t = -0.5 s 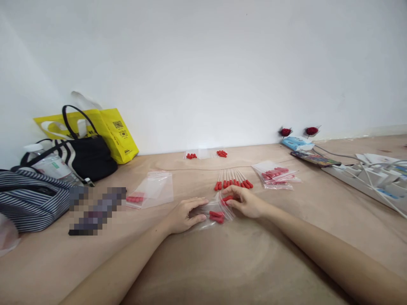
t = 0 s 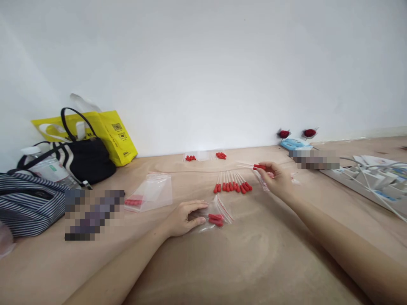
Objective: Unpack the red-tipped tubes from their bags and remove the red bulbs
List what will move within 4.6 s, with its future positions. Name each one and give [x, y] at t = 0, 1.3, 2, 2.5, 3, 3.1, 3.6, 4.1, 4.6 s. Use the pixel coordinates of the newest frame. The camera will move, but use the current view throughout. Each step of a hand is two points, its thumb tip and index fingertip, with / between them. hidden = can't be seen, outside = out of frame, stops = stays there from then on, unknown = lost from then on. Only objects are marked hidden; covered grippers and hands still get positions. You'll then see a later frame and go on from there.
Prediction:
bunch of red-tipped tubes: [216, 219] [215, 218] [216, 214] [214, 211] [214, 210] [214, 210] [216, 212] [217, 207] [230, 203]
right hand: [259, 171]/[257, 167] [222, 222]/[218, 216] [222, 222]/[213, 214] [221, 218]/[215, 210] [222, 215]/[216, 209] [222, 214]/[215, 208] [220, 220]/[214, 214] [223, 212]/[215, 204] [228, 210]/[223, 205]

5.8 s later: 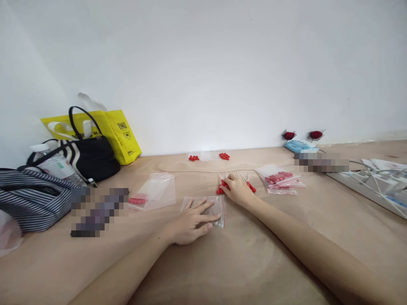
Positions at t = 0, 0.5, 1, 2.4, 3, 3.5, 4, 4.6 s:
clear zip bag: [205, 211] [204, 211] [204, 211] [199, 208] [168, 184] stops
clear zip bag: [143, 202] [143, 202] [143, 202] [143, 202] [143, 203] [155, 194] [167, 185] [190, 192]
bunch of red-tipped tubes: [141, 202] [141, 202] [141, 202] [141, 202] [141, 203] [155, 194] [172, 184] [198, 193]
bunch of red-tipped tubes: [133, 201] [133, 201] [133, 201] [133, 201] [134, 203] [149, 193] [162, 184] [188, 196]
left hand: [212, 226]/[221, 217] [216, 186]/[213, 181] [221, 186]/[217, 177] [193, 195]/[191, 197] [134, 194]/[136, 193] unknown
right hand: [222, 186]/[223, 187] [244, 179]/[243, 179] [246, 180]/[241, 179] [235, 241]/[220, 219] [233, 239]/[220, 220] stops

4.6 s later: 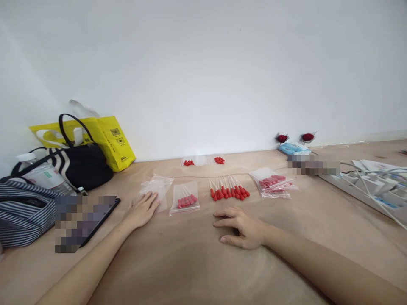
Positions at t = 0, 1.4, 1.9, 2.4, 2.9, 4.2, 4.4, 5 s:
clear zip bag: [185, 198] [205, 233] [201, 229] [201, 228] [202, 228] [202, 235] [202, 235] [199, 230]
bunch of red-tipped tubes: [191, 200] [207, 238] [205, 233] [205, 232] [206, 230] [207, 236] [206, 236] [209, 227]
bunch of red-tipped tubes: [182, 202] [208, 228] [206, 224] [206, 224] [207, 223] [208, 229] [208, 229] [206, 218]
left hand: [159, 201]/[158, 193] [215, 250]/[217, 217] [217, 245]/[216, 212] [217, 243]/[215, 213] [215, 236]/[219, 214] [215, 221]/[218, 225] [216, 222]/[218, 225] [207, 213]/[213, 216]
right hand: [225, 245]/[213, 227] [228, 221]/[224, 217] [227, 237]/[220, 233] [223, 234]/[216, 225] [220, 225]/[218, 228] [220, 221]/[223, 229] [220, 225]/[219, 230] [225, 225]/[226, 229]

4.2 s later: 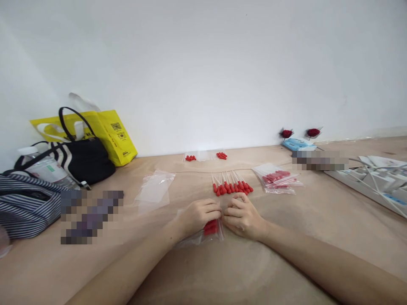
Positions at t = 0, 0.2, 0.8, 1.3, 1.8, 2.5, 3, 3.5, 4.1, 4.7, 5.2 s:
clear zip bag: [205, 230] [204, 230] [202, 225] [208, 224] [209, 223] [208, 223] [208, 222] [205, 222] [200, 223] stops
bunch of red-tipped tubes: [210, 230] [209, 231] [212, 221] [214, 224] [214, 224] [213, 225] [220, 218] [231, 210] [223, 177] [208, 185] [209, 188]
bunch of red-tipped tubes: [211, 224] [211, 224] [209, 212] [212, 214] [212, 213] [210, 213] [211, 213] [206, 212] stops
left hand: [217, 215]/[221, 219] [219, 217]/[221, 220] [210, 208]/[215, 211] [206, 235]/[210, 210] [206, 233]/[210, 210] [205, 234]/[210, 211] [203, 234]/[209, 213] [199, 232]/[205, 211] [200, 197]/[201, 192] [209, 182]/[206, 178] [196, 201]/[197, 195]
right hand: [223, 216]/[226, 224] [223, 219]/[222, 224] [228, 220]/[228, 224] [222, 223]/[219, 219] [218, 235]/[218, 215] [217, 237]/[217, 219] [224, 230]/[223, 222] [233, 219]/[231, 210] [222, 179]/[220, 176] [206, 189]/[204, 185] [230, 216]/[227, 217]

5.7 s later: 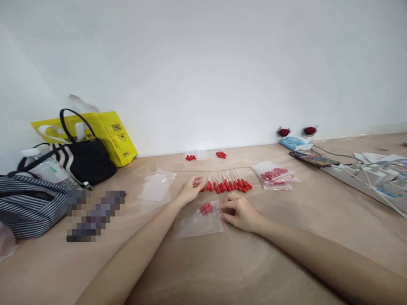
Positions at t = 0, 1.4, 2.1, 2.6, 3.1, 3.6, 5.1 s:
bunch of red-tipped tubes: [206, 208] [207, 209] [212, 216] [248, 200] [220, 197] [200, 195] [208, 187]
left hand: [205, 183]/[202, 179] [201, 226]/[206, 205] [204, 226]/[207, 207] [203, 233]/[209, 212] [222, 194]/[223, 201] [205, 187]/[199, 189] [216, 180]/[216, 183]
right hand: [221, 215]/[219, 215] [224, 218]/[209, 209] [214, 226]/[215, 217] [249, 204]/[250, 199] [233, 206]/[227, 204] [230, 206]/[224, 205] [232, 212]/[226, 214]

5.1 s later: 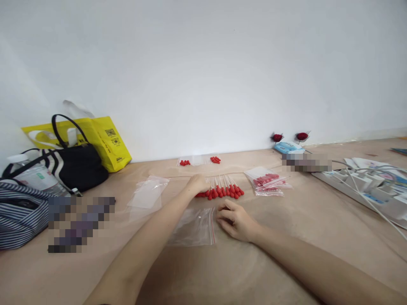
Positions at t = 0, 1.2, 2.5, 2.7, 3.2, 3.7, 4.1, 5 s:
clear zip bag: [193, 228] [184, 230] [140, 206] stops
zip bag of red-tipped tubes: [265, 178] [265, 178] [261, 176] [260, 170] [205, 234] [205, 227] [201, 233] [200, 236]
left hand: [209, 187]/[208, 190] [186, 207]/[182, 211] [182, 217]/[185, 208] [182, 216]/[185, 204] [196, 248]/[205, 216] [203, 244]/[207, 218] [215, 214]/[225, 212] [220, 217]/[219, 223]
right hand: [222, 220]/[217, 222] [227, 245]/[214, 232] [270, 177]/[267, 173] [269, 177]/[262, 169] [223, 230]/[207, 230] [221, 224]/[225, 226] [221, 225]/[227, 232] [222, 220]/[224, 229]

